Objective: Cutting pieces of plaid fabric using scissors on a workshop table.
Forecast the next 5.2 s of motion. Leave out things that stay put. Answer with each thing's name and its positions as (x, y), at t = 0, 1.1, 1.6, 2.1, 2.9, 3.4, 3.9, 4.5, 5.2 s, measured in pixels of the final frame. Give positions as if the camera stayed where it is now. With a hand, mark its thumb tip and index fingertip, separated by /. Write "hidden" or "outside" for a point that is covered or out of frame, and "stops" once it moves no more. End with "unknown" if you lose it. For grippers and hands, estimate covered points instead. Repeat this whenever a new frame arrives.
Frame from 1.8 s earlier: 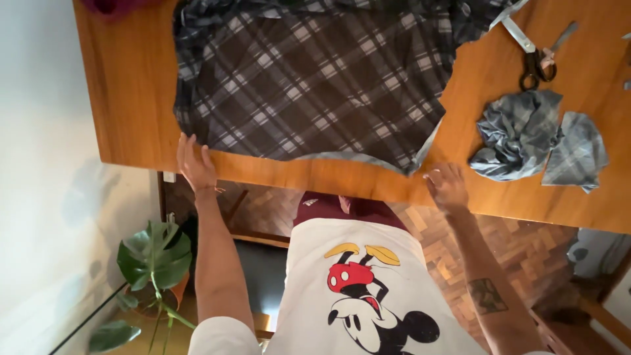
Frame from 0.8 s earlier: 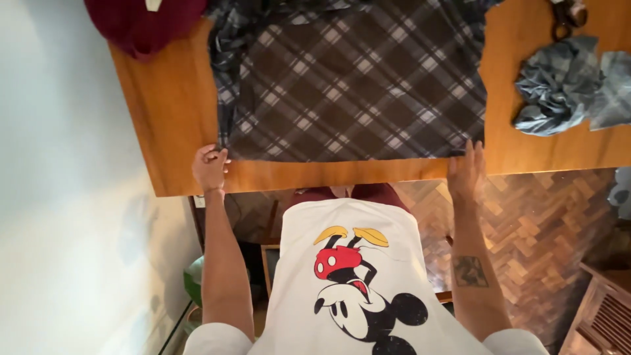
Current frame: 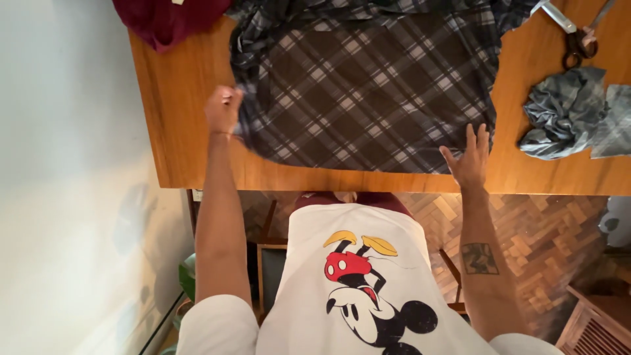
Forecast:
large dark plaid fabric: (365, 79) (362, 78) (354, 75) (392, 79) (332, 100) (332, 90) (316, 74) (312, 83) (322, 65)
left hand: (240, 91)/(233, 94) (298, 91)/(296, 69) (447, 66)/(463, 65) (485, 45)/(483, 42) (289, 150)/(289, 139) (241, 120)/(231, 112) (217, 97)/(215, 98) (178, 176)/(165, 179) (256, 42)/(250, 23)
right hand: (440, 148)/(470, 123) (449, 171)/(476, 152) (442, 177)/(454, 181) (450, 186)/(456, 182) (331, 217)/(326, 209) (367, 169)/(379, 120) (385, 176)/(394, 121) (398, 174)/(401, 119) (393, 44)/(409, 14)

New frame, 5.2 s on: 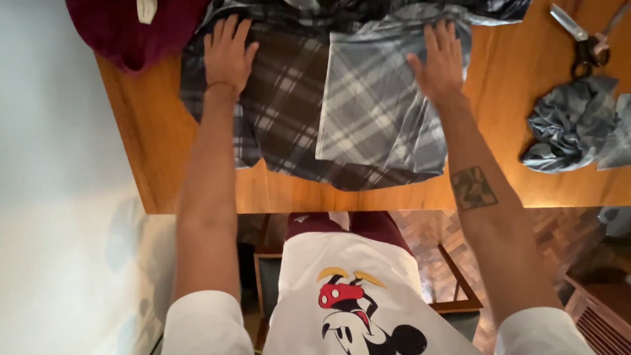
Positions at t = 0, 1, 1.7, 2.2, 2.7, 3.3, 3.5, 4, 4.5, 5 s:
large dark plaid fabric: (330, 74) (308, 95) (315, 94) (317, 92) (324, 93) (323, 95) (326, 98) (335, 94) (283, 122) (285, 121)
left hand: (256, 45)/(250, 23) (255, 168)/(251, 166) (265, 166)/(261, 169) (255, 196)/(247, 196) (254, 201)/(248, 197) (307, 157)/(294, 161) (319, 165)/(306, 165) (312, 173)/(307, 178) (294, 223)/(290, 226) (258, 224)/(256, 227)
right hand: (409, 54)/(429, 23) (407, 178)/(427, 147) (422, 183)/(438, 166) (438, 172)/(443, 173) (437, 171)/(447, 170) (413, 117)/(425, 117) (345, 52)/(359, 52) (336, 38)/(338, 39) (238, 80)/(247, 85) (197, 117)/(209, 118)

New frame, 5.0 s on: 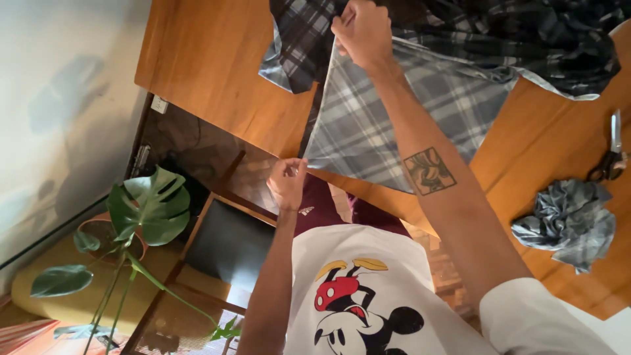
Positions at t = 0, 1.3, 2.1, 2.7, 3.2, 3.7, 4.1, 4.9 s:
large dark plaid fabric: (414, 74) (436, 88) stops
long grey plaid fabric piece: (554, 214) (574, 245) (511, 209) (496, 192) (594, 232) outside (529, 195) (505, 197)
left hand: (305, 160)/(299, 162) (301, 145)/(298, 150) (441, 207)/(433, 201) (520, 227)/(524, 209) (604, 188)/(581, 188) outside (526, 215)/(513, 197) (506, 186)/(505, 173)
right hand: (334, 21)/(343, 29) (580, 227)/(581, 230) (459, 237)/(468, 229) (575, 206)/(568, 209) outside unknown

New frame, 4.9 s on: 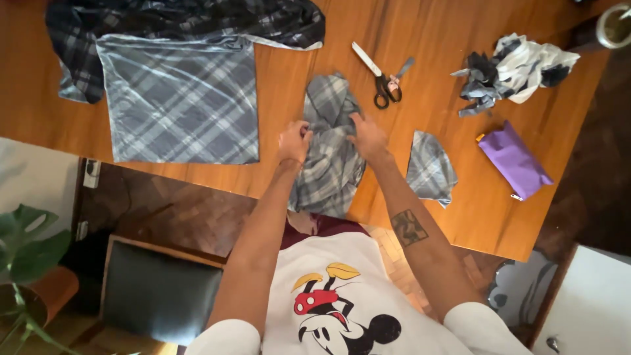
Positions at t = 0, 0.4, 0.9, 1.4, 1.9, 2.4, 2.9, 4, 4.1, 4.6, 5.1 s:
long grey plaid fabric piece: (330, 148) (327, 158) (328, 173) (321, 164) (317, 161) (316, 167) (320, 182) (225, 328) (208, 336) (192, 274) (215, 260)
left hand: (311, 135)/(307, 125) (266, 145)/(265, 144) (247, 180)/(238, 163) (244, 209)/(244, 207) (231, 221)/(231, 215) (231, 220)/(226, 217) (223, 221)/(219, 207) outside outside (86, 310)/(86, 293) (103, 303)/(102, 291)
right hand: (347, 138)/(353, 115) (373, 142)/(380, 135) (380, 195)/(385, 186) (360, 195)/(364, 189) (344, 208)/(342, 203) (321, 216)/(316, 212) (348, 179)/(350, 175) (489, 300)/(465, 284) (440, 287)/(425, 275) (293, 235)/(294, 226) (328, 214)/(328, 209)

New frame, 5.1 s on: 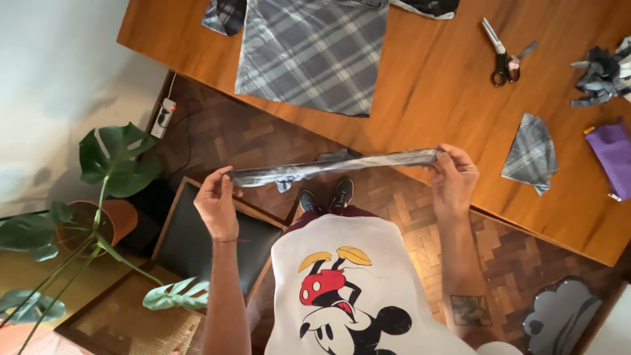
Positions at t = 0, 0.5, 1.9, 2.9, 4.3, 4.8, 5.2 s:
long grey plaid fabric piece: (330, 166) (311, 144) (320, 101) (316, 99) (361, 126) (363, 132) (363, 134)
left hand: (228, 177)/(229, 166) (218, 136)/(221, 133) (257, 72)/(256, 72) (248, 72)/(246, 73) (300, 103)/(298, 105) (300, 113)/(297, 111) (310, 125)/(308, 119)
right hand: (444, 152)/(445, 147) (406, 134)/(405, 133) (376, 104)/(380, 107) (389, 109)/(393, 110) (419, 131)/(423, 133) stops

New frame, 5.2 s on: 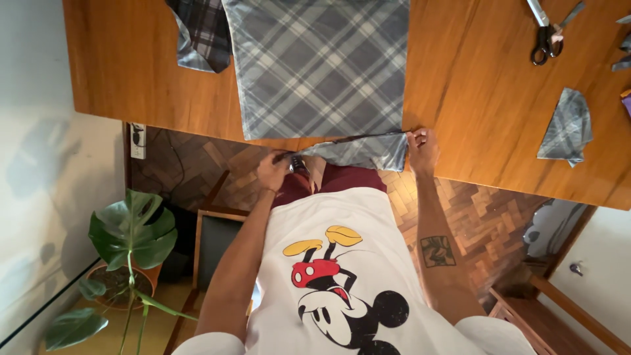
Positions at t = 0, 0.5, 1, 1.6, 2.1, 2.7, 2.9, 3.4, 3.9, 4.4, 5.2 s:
left hand: (290, 159)/(286, 152) (276, 148)/(273, 150) (281, 146)/(273, 145) (282, 145)/(270, 146) (281, 142)/(272, 143) (274, 148)/(272, 142) (272, 148)/(271, 143) (272, 145)/(270, 143) (271, 143)/(268, 142) (280, 148)/(274, 137) (271, 139)/(267, 139)
right hand: (409, 132)/(416, 135) (410, 132)/(417, 135) (412, 133)/(419, 137) (413, 133)/(420, 136) (412, 133)/(419, 135) (398, 136)/(408, 131) (396, 137)/(407, 134) (404, 139)/(407, 138) (406, 134)/(410, 134) stops

